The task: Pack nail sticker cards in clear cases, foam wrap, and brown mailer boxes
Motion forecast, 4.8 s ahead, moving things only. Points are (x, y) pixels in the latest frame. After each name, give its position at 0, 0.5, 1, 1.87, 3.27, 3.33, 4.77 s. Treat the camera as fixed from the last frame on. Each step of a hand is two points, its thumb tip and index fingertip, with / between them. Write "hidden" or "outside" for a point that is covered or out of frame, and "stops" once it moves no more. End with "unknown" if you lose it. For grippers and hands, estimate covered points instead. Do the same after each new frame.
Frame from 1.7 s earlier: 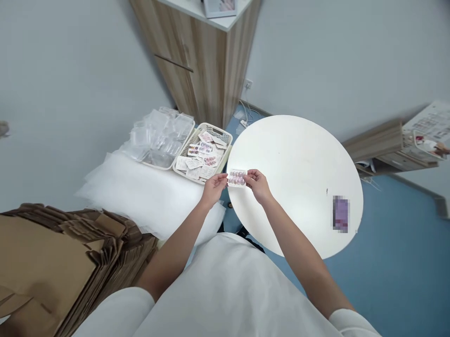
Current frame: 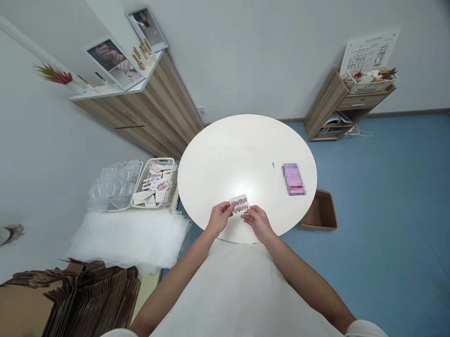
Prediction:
pink nail sticker card: (239, 204) (238, 208) (223, 203) (196, 195) hidden hidden (190, 181)
left hand: (235, 207)/(237, 206) (232, 209)/(231, 204) (215, 203)/(217, 199) (190, 203)/(188, 196) (86, 187)/(80, 185) (84, 192)/(78, 191) (93, 184)/(102, 182)
right hand: (248, 210)/(250, 210) (246, 221)/(244, 206) (228, 207)/(232, 199) unknown

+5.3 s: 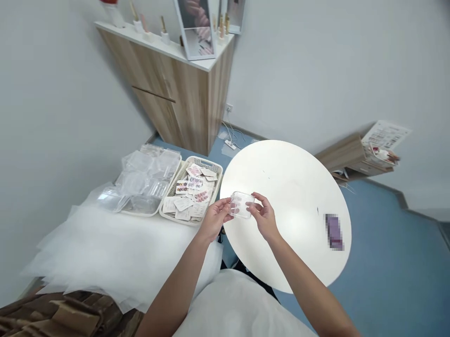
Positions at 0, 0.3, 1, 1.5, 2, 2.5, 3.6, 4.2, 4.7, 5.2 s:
clear hinged plastic case: (242, 205) (271, 230) (323, 268) (328, 274) (331, 277) (336, 280) (315, 259) (302, 253) (290, 242) (292, 241)
left hand: (231, 205)/(232, 199) (265, 225)/(262, 216) (325, 277)/(311, 262) (333, 299)/(316, 260) (342, 303)/(328, 260) (350, 308)/(332, 265) (326, 292)/(308, 261) (305, 276)/(294, 252) (289, 264)/(284, 242) (280, 258)/(278, 243)
right hand: (251, 208)/(254, 197) (287, 233)/(287, 221) (342, 290)/(338, 272) (337, 296)/(339, 277) (341, 298)/(341, 282) (345, 301)/(346, 286) (335, 264)/(321, 256) (316, 273)/(311, 259) (302, 260)/(298, 249) (305, 256)/(304, 246)

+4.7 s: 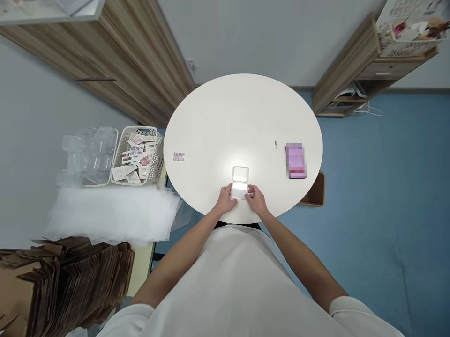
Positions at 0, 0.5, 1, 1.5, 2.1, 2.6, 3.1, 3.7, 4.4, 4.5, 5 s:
pink nail sticker card: (179, 156) (179, 156) (179, 156) (180, 158) (190, 168) (238, 190) (241, 190) (239, 190) (242, 191) (243, 193) (249, 197)
clear hinged plastic case: (240, 183) (240, 181) (240, 181) (240, 181) (240, 181) (240, 181) (240, 182) (240, 182) (242, 183) (243, 185) (251, 187)
left hand: (235, 201)/(233, 184) (225, 197)/(226, 185) (177, 166)/(173, 157) (178, 164)/(175, 152) (187, 176)/(187, 160) (234, 198)/(232, 183) (236, 197)/(235, 184) (236, 197)/(233, 185) (236, 196)/(234, 189) (236, 197)/(234, 190) (241, 202)/(240, 194)
right hand: (248, 195)/(248, 187) (249, 191)/(251, 183) (192, 171)/(191, 162) (186, 164)/(187, 153) (197, 177)/(198, 160) (244, 198)/(244, 183) (247, 197)/(246, 183) (247, 198)/(248, 182) (250, 198)/(250, 184) (251, 198)/(252, 185) (259, 187)/(256, 180)

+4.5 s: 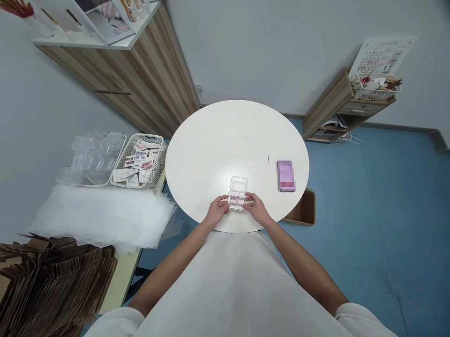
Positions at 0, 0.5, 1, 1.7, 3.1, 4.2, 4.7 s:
pink nail sticker card: (237, 200) (242, 204) (244, 202) (238, 201) (176, 168) stops
clear hinged plastic case: (238, 193) (244, 195) (244, 201) (238, 201) (176, 167) stops
left hand: (231, 204)/(229, 198) (235, 209)/(234, 201) (236, 204)/(236, 200) (233, 205)/(229, 199) (168, 172)/(171, 169) (167, 190)/(167, 185) (147, 207)/(146, 201)
right hand: (244, 206)/(245, 195) (252, 195)/(249, 189) (252, 198)/(249, 190) (243, 203)/(246, 197) (173, 174)/(184, 166) (183, 185)/(189, 177) (156, 196)/(158, 192)

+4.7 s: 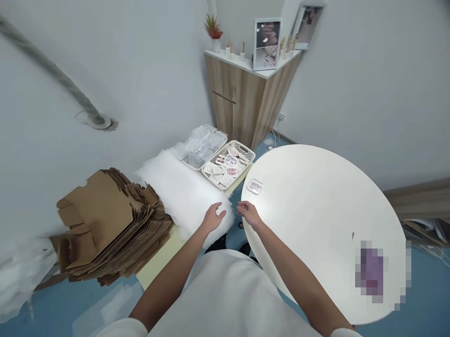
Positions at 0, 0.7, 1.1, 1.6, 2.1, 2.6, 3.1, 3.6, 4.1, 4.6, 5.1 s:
pink nail sticker card: (255, 187) (255, 187) (255, 187) (255, 187) (255, 187) (255, 187) (255, 187) (255, 187) (255, 187) (257, 188) (290, 227)
clear hinged plastic case: (255, 187) (255, 187) (255, 187) (255, 187) (255, 187) (255, 187) (255, 187) (255, 187) (255, 187) (257, 188) (290, 227)
white foam wrap sheet: (184, 192) (186, 191) (184, 191) (185, 190) (191, 192) (257, 201) (286, 228) (286, 236) (281, 232) stops
left hand: (225, 211)/(222, 204) (204, 209)/(201, 198) (203, 209)/(201, 200) (202, 202)/(203, 206) (208, 210)/(209, 210) (233, 215)/(222, 207) (281, 257)/(279, 238) (278, 253)/(282, 238) (261, 209)/(256, 194) (251, 189)/(250, 185) (281, 223)/(283, 219)
right hand: (239, 208)/(239, 204) (204, 204)/(204, 196) (205, 205)/(202, 204) (206, 208)/(208, 201) (229, 206)/(226, 201) (286, 222)/(281, 213) (310, 267)/(310, 254) (308, 262)/(311, 252) (296, 224)/(300, 217) (265, 195)/(265, 191) (296, 243)/(297, 234)

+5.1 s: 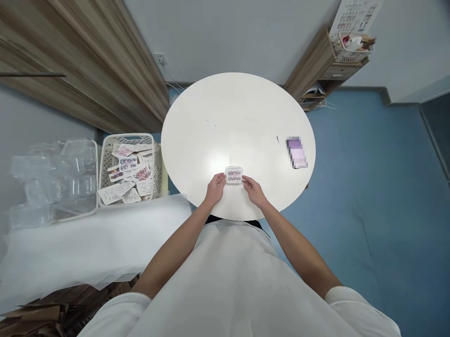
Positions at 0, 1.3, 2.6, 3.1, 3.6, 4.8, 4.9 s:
pink nail sticker card: (234, 175) (251, 191) (251, 191) hidden hidden hidden hidden
clear hinged plastic case: (234, 175) (251, 190) (251, 190) (249, 197) (252, 197) (248, 199) (247, 201)
white foam wrap sheet: (236, 178) (236, 178) (245, 171) (242, 173) (245, 176) (242, 179) (241, 181)
left hand: (224, 180)/(224, 174) (245, 203)/(246, 188) (250, 198)/(251, 190) (245, 203)/(249, 197) (248, 198)/(247, 191) (251, 210)/(250, 196) (251, 213)/(250, 197)
right hand: (244, 184)/(242, 176) (261, 202)/(256, 190) (257, 200)/(252, 193) (259, 200)/(251, 195) (264, 194)/(257, 189) (254, 208)/(251, 198) (255, 208)/(251, 200)

